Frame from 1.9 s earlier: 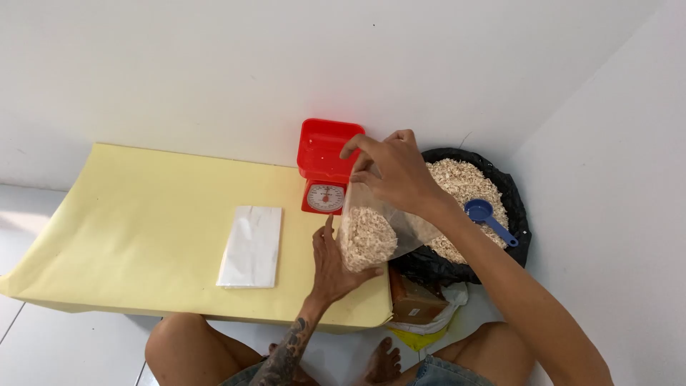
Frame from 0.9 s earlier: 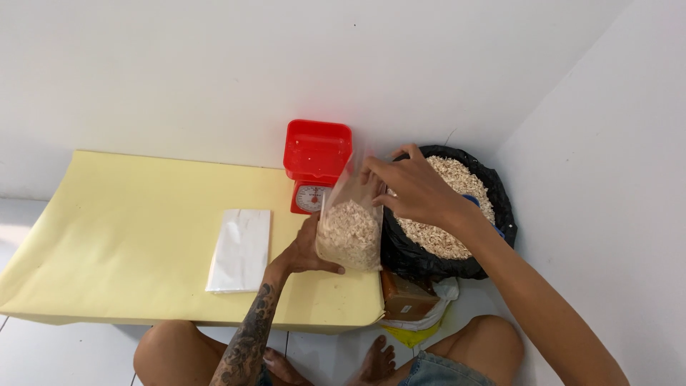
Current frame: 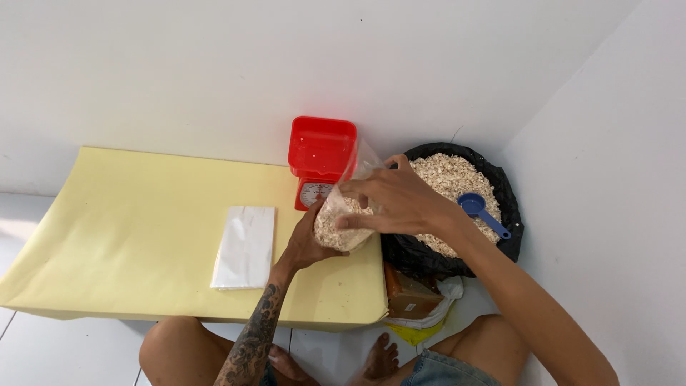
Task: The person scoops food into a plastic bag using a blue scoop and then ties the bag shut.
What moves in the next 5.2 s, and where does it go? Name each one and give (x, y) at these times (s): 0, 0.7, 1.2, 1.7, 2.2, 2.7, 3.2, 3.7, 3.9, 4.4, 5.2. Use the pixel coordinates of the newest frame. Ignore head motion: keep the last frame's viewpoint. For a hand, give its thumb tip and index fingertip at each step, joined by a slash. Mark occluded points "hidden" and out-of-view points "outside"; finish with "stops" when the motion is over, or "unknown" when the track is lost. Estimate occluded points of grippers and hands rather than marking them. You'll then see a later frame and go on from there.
clear plastic bag of oats: (343, 210) (335, 208) (336, 208) (334, 205) (334, 205) (330, 205) (346, 195) stops
blue plastic scoop: (479, 211) (479, 211) (479, 211) (479, 211) (479, 211) (479, 211) (479, 211) (484, 211) (482, 209) (469, 210) (507, 198)
left hand: (354, 257)/(332, 200) (338, 254)/(307, 188) (327, 174)/(309, 152) (286, 162)/(290, 166) (276, 172)/(282, 178) (287, 154)/(278, 149) (351, 157)/(349, 149) (412, 223)/(418, 202) (409, 221)/(410, 205) (409, 223)/(412, 211) (406, 223)/(407, 214)
right hand: (338, 225)/(343, 191) (368, 200)/(374, 198) (361, 171)/(366, 151) (389, 176)/(381, 176) (387, 183)/(380, 172) (374, 148)/(378, 145) (464, 185)/(469, 173) (483, 219)/(483, 219) (484, 215)/(488, 217) (469, 222)/(469, 215) (506, 209)/(507, 207)

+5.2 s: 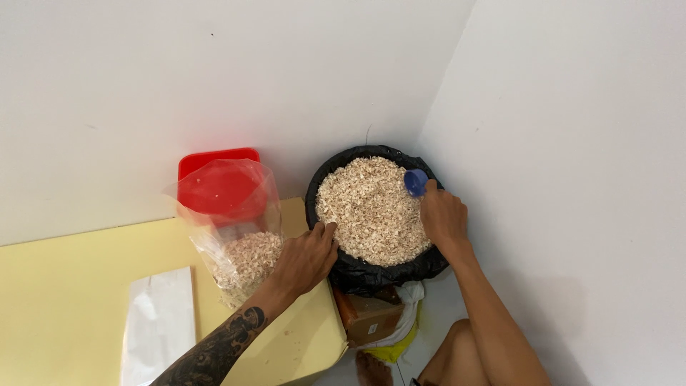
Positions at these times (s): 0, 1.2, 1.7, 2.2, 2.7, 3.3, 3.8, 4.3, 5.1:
blue plastic scoop: (420, 188) (398, 201) (391, 208) (396, 201) (393, 200) (306, 163) (208, 190) (275, 150) (398, 205)
left hand: (331, 242)/(330, 232) (330, 241)/(327, 233) (330, 241)/(327, 234) (329, 242)/(326, 231) (329, 242)/(332, 212) (196, 160)/(197, 178) (164, 159)/(179, 199) (178, 148)/(187, 173) (317, 235)/(317, 225)
right hand: (429, 197)/(430, 194) (407, 209)/(402, 206) (400, 211)/(396, 213) (409, 206)/(399, 205) (408, 202)/(400, 203) (346, 152)/(336, 152) (271, 174)/(269, 176) (323, 149)/(310, 143) (404, 211)/(402, 208)

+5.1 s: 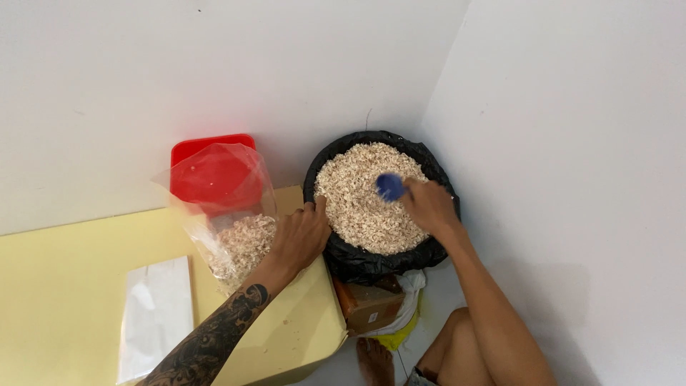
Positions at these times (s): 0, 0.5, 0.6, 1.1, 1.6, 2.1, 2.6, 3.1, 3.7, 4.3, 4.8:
blue plastic scoop: (397, 190) (401, 190) (390, 197) (399, 192) (398, 190) (338, 133) (227, 151) (296, 110) (383, 184) (381, 200) (374, 170)
left hand: (317, 221)/(317, 211) (319, 222)/(318, 209) (318, 223)/(317, 211) (316, 223)/(316, 212) (326, 222)/(321, 205) (187, 151)/(200, 159) (158, 168)/(172, 178) (183, 176)/(186, 158) (327, 237)/(328, 231) (331, 234)/(330, 213) (328, 234)/(329, 213)
right hand: (403, 198)/(401, 195) (403, 200)/(406, 201) (399, 203)/(395, 209) (411, 194)/(407, 204) (413, 193)/(405, 197) (355, 131)/(345, 135) (250, 151)/(257, 158) (314, 124)/(304, 126) (397, 189)/(392, 192) (396, 203)/(392, 206) (389, 182)/(384, 181)

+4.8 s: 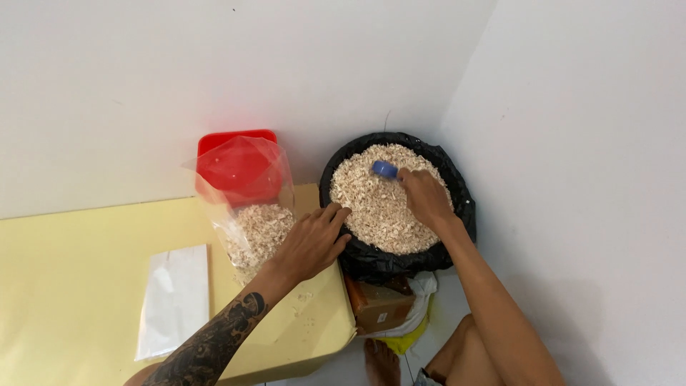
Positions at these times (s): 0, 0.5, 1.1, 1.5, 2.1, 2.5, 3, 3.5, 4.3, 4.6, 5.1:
blue plastic scoop: (391, 173) (425, 184) (409, 189) (408, 188) (408, 191) (409, 191) (409, 189) (404, 169) (268, 149) (262, 121) (391, 184)
left hand: (345, 233)/(346, 213) (342, 234)/(346, 215) (341, 235)/(344, 217) (339, 236)/(343, 219) (337, 238)/(341, 220) (338, 237)/(342, 221) (337, 238)/(340, 220) (320, 194)/(323, 179) (211, 171)/(212, 157) (210, 167)/(201, 134) (353, 237)/(355, 205)
right hand: (406, 185)/(401, 184) (434, 195)/(433, 196) (422, 191)/(414, 198) (421, 198)/(418, 201) (419, 195)/(414, 198) (422, 190)/(414, 198) (424, 190)/(416, 192) (420, 172)/(413, 178) (289, 147)/(292, 152) (289, 130)/(289, 128) (407, 197)/(402, 189)

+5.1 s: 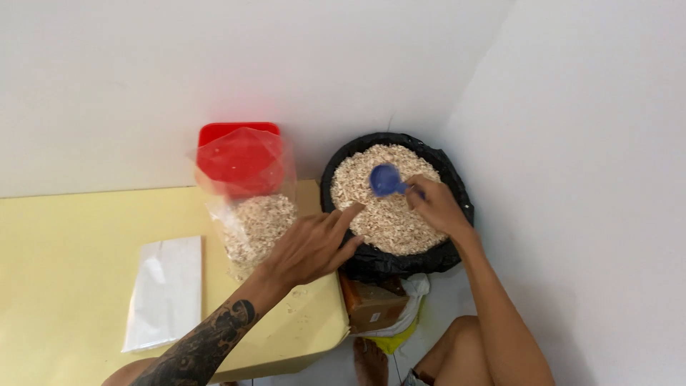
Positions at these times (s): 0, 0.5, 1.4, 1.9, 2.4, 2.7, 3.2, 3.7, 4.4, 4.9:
blue plastic scoop: (394, 183) (386, 174) (408, 181) (410, 195) (412, 199) (414, 191) (417, 187) (364, 132) (263, 130) (381, 157)
left hand: (356, 235)/(359, 203) (343, 223)/(323, 197) (352, 232)/(322, 199) (348, 232)/(322, 200) (351, 235)/(323, 201) (349, 234)/(321, 200) (367, 217)/(346, 191) (215, 160)/(233, 158) (199, 141)/(209, 155) (316, 200)/(306, 186)
right hand: (409, 197)/(404, 189) (401, 190)/(393, 187) (422, 186)/(420, 181) (419, 206)/(414, 205) (424, 200)/(414, 204) (428, 194)/(417, 198) (431, 187)/(424, 192) (380, 129)/(376, 140) (286, 132)/(286, 132) (397, 166)/(390, 177)

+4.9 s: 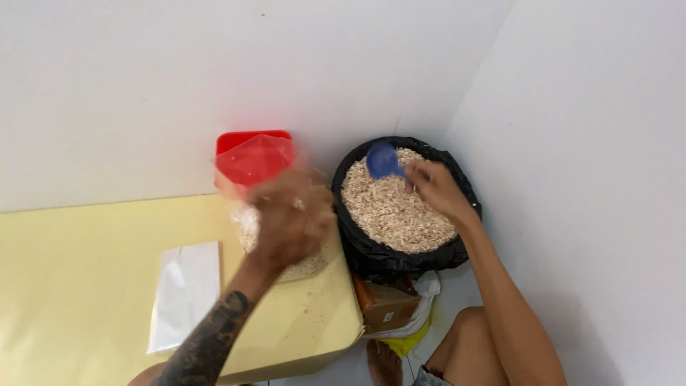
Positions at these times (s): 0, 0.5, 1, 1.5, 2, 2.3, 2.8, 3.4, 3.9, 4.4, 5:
blue plastic scoop: (392, 165) (449, 191) (420, 201) (423, 195) (424, 193) (414, 180) (311, 128) (285, 145) (414, 157) (437, 171) (420, 187)
left hand: (333, 207)/(322, 193) (353, 234)/(357, 213) (358, 232)/(358, 213) (359, 234)/(358, 215) (358, 234)/(358, 214) (368, 204)/(371, 190) (226, 158)/(236, 148) (233, 157)/(237, 145) (362, 225)/(368, 202) (355, 212)/(351, 192) (355, 214)/(351, 194)
right hand: (408, 173)/(402, 184) (461, 201)/(458, 203) (435, 205)/(430, 211) (438, 198)/(429, 200) (440, 195)/(430, 198) (431, 182)/(424, 185) (334, 124)/(327, 139) (308, 148)/(309, 147) (427, 167)/(419, 167) (449, 195)/(445, 181) (430, 198)/(425, 193)

